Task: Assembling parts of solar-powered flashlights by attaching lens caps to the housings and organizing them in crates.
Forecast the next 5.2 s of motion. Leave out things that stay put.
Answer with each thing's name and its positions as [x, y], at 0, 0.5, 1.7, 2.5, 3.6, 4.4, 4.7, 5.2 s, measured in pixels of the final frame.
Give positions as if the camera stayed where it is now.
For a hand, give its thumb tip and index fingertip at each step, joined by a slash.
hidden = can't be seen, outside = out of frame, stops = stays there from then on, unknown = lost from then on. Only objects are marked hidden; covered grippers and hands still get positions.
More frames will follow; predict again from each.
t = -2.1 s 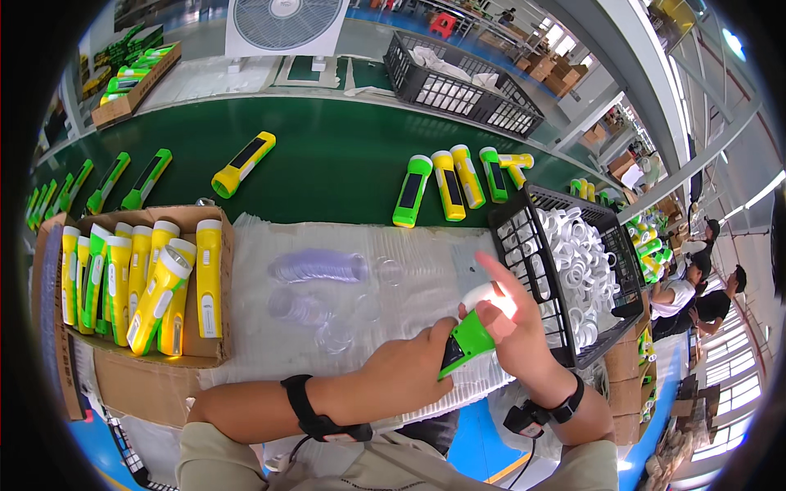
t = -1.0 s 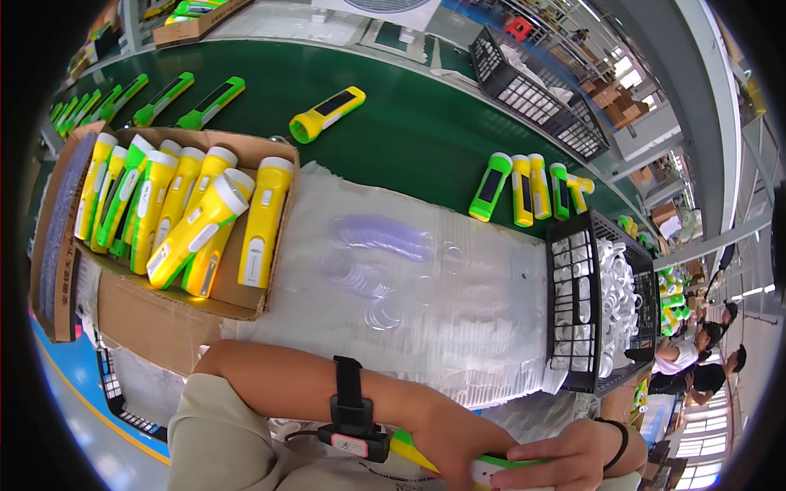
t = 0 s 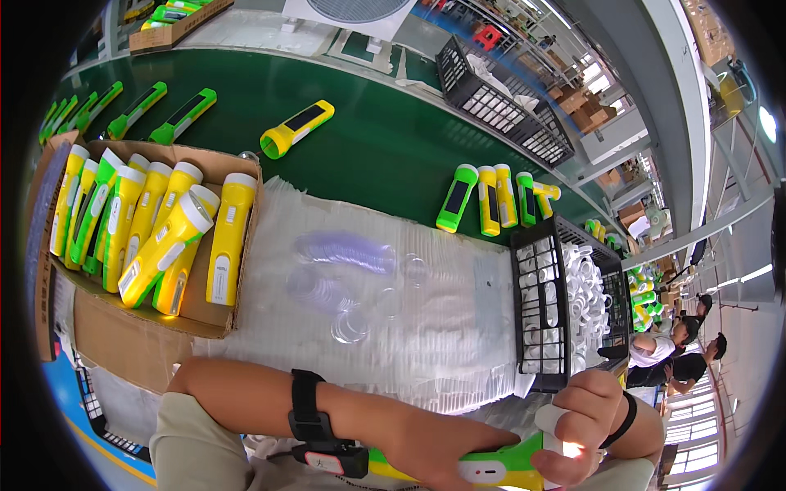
yellow and green solar flashlight: [473, 468] [490, 388] [490, 368] [462, 331] [428, 365] [460, 238] stops
yellow and green solar flashlight: [297, 129] [297, 129] [297, 129] [297, 129] [297, 129] [308, 125] [357, 165] [408, 363]
white lens cap ring: [559, 457] [542, 375] hidden [512, 333] [441, 371] [469, 203] stops
silver reflector cup: [248, 157] [248, 157] [248, 157] [248, 157] [248, 157] hidden hidden [405, 389]
left hand: [476, 484]/[519, 450] [475, 414]/[499, 370] [473, 410]/[486, 368] [446, 347]/[466, 314] [424, 375]/[444, 339] [315, 152]/[304, 117] [368, 186]/[382, 130] [419, 392]/[439, 354]
right hand: [531, 460]/[532, 418] [529, 412]/[513, 342] [523, 357]/[521, 293] [528, 367]/[543, 294] [444, 382]/[464, 359] [440, 375]/[444, 363] [439, 360]/[456, 338] [388, 379]/[414, 334]

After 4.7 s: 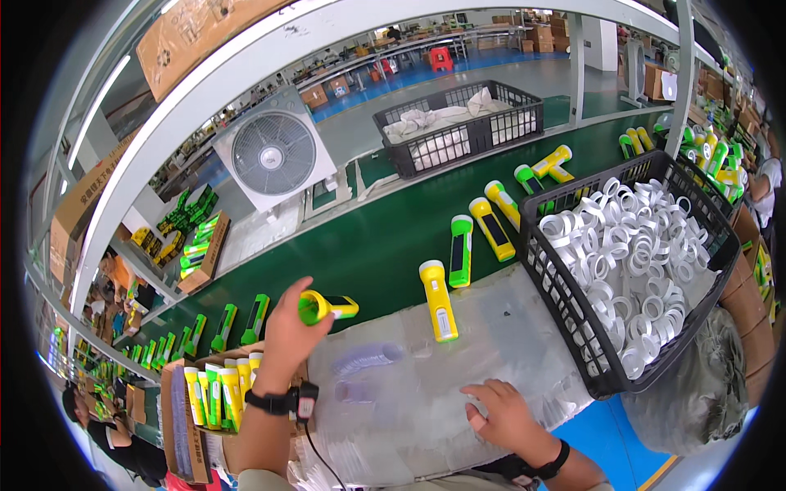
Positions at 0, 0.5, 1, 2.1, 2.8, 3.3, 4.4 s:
yellow and green solar flashlight: [325, 307] [416, 424] hidden [451, 437] [434, 427] [438, 430] [461, 431]
silver reflector cup: hidden [382, 446] hidden [453, 436] [431, 425] [435, 430] [472, 433]
left hand: [329, 320]/[310, 285] [405, 447]/[391, 417] [452, 452]/[454, 412] [468, 457]/[459, 411] [439, 455]/[436, 408] [450, 451]/[443, 408] [475, 455]/[477, 410]
right hand: [470, 410]/[472, 386] [421, 439]/[418, 400] [429, 442]/[426, 407] [456, 430]/[488, 435] [657, 308]/[653, 294] [644, 263]/[644, 258] [467, 463]/[439, 416]

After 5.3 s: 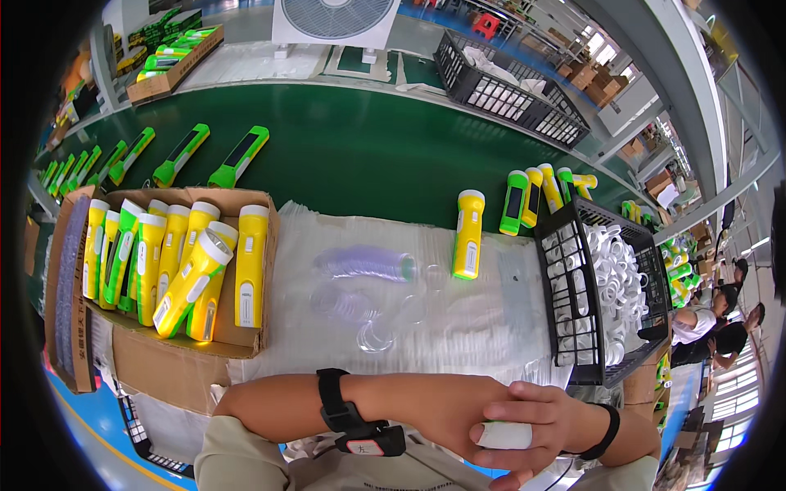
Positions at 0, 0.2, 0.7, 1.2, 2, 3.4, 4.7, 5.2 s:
yellow and green solar flashlight: [477, 362] [477, 357] [489, 357] [494, 380] [522, 381] [459, 193] stops
green and yellow solar flashlight: [239, 157] [239, 157] [239, 157] [239, 157] [239, 157] [420, 354] hidden [463, 387]
white lens cap ring: [510, 362] [511, 357] [505, 353] [486, 375] [534, 368] [478, 169] stops
left hand: [494, 442]/[515, 420] [487, 375]/[486, 341] [503, 374]/[488, 342] [494, 402]/[512, 365] [450, 415]/[472, 374] [440, 384]/[472, 339] [487, 387]/[496, 371] [460, 412]/[475, 372]
right hand: [491, 478]/[477, 432] [480, 406]/[504, 317] [518, 360]/[503, 308] [485, 427]/[504, 310] [545, 406]/[599, 333] [408, 369]/[438, 325] [448, 302]/[447, 271] [429, 291]/[436, 273]

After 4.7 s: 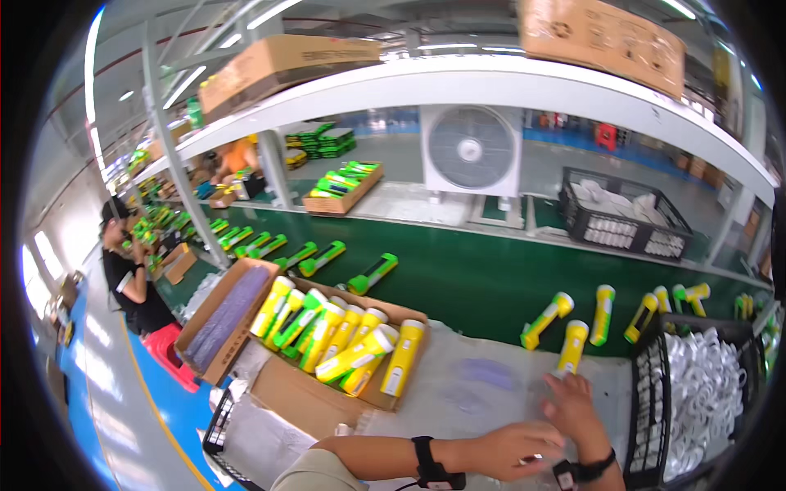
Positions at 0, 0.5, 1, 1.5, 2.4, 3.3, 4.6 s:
green and yellow solar flashlight: hidden [518, 455] [519, 451] [504, 458] [509, 449] [523, 475] [508, 334]
white lens cap ring: hidden hidden hidden hidden [623, 402] [547, 472] [551, 336]
left hand: [539, 463]/[548, 450] [512, 481]/[530, 448] [514, 481]/[533, 425] [499, 484]/[522, 448] [502, 483]/[521, 435] outside [524, 347]/[528, 318]
right hand: [534, 405]/[536, 380] [521, 397]/[529, 383] [525, 451]/[538, 423] [585, 432]/[590, 399] [608, 431]/[629, 411] outside/[531, 466] [561, 445]/[585, 414]

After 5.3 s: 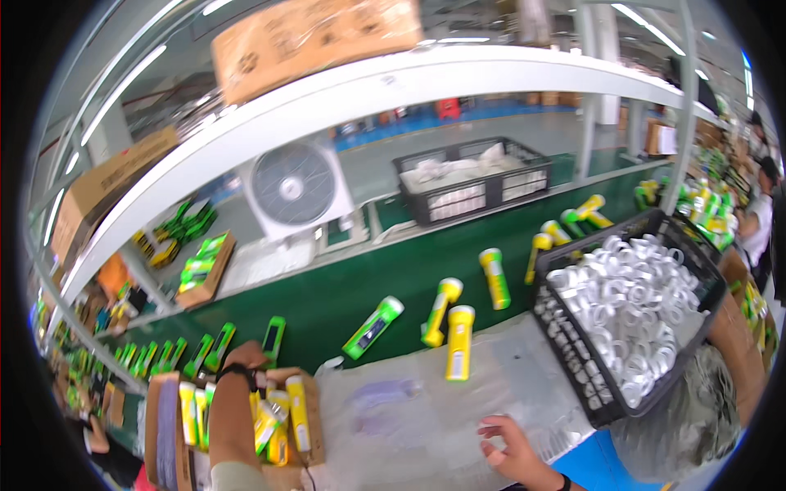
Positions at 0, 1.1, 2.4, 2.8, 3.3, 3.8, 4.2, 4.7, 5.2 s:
green and yellow solar flashlight: [273, 340] hidden [476, 477] [468, 477] [475, 485] [456, 471] [447, 470] [479, 472] [480, 459]
white lens cap ring: hidden hidden hidden hidden hidden hidden hidden [472, 474] [471, 457]
left hand: [267, 363]/[254, 352] [453, 489]/[457, 452] outside/[489, 455] outside/[481, 459] outside/[494, 475] outside/[452, 446] [463, 489]/[454, 447] outside/[495, 449] [489, 481]/[490, 443]
right hand: [479, 446]/[481, 424] [422, 475]/[414, 461] [469, 473]/[509, 470] [465, 475]/[511, 470] [473, 482]/[517, 479] [634, 313]/[637, 300] [628, 307]/[632, 303] [494, 487]/[454, 462] outside/[454, 439]

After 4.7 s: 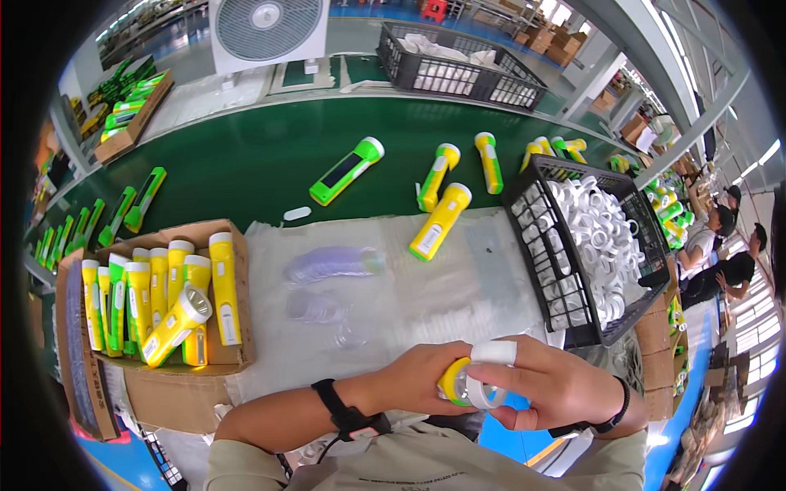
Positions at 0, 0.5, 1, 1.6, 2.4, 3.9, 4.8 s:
green and yellow solar flashlight: [456, 382] [468, 366] [464, 344] [465, 329] [452, 429] [468, 461] [467, 366]
white lens cap ring: [485, 385] [481, 362] [481, 335] [485, 319] hidden [526, 452] [509, 344]
left hand: [471, 408]/[479, 354] [470, 393]/[473, 346] [461, 371]/[453, 333] [459, 357]/[457, 320] [477, 424]/[496, 398] [472, 456]/[491, 431] [486, 380]/[477, 352]
right hand: [500, 404]/[476, 369] [456, 419]/[462, 336] [466, 346]/[464, 294] [480, 315]/[465, 279] [502, 424]/[502, 412] [520, 449]/[501, 426] [523, 340]/[472, 292]

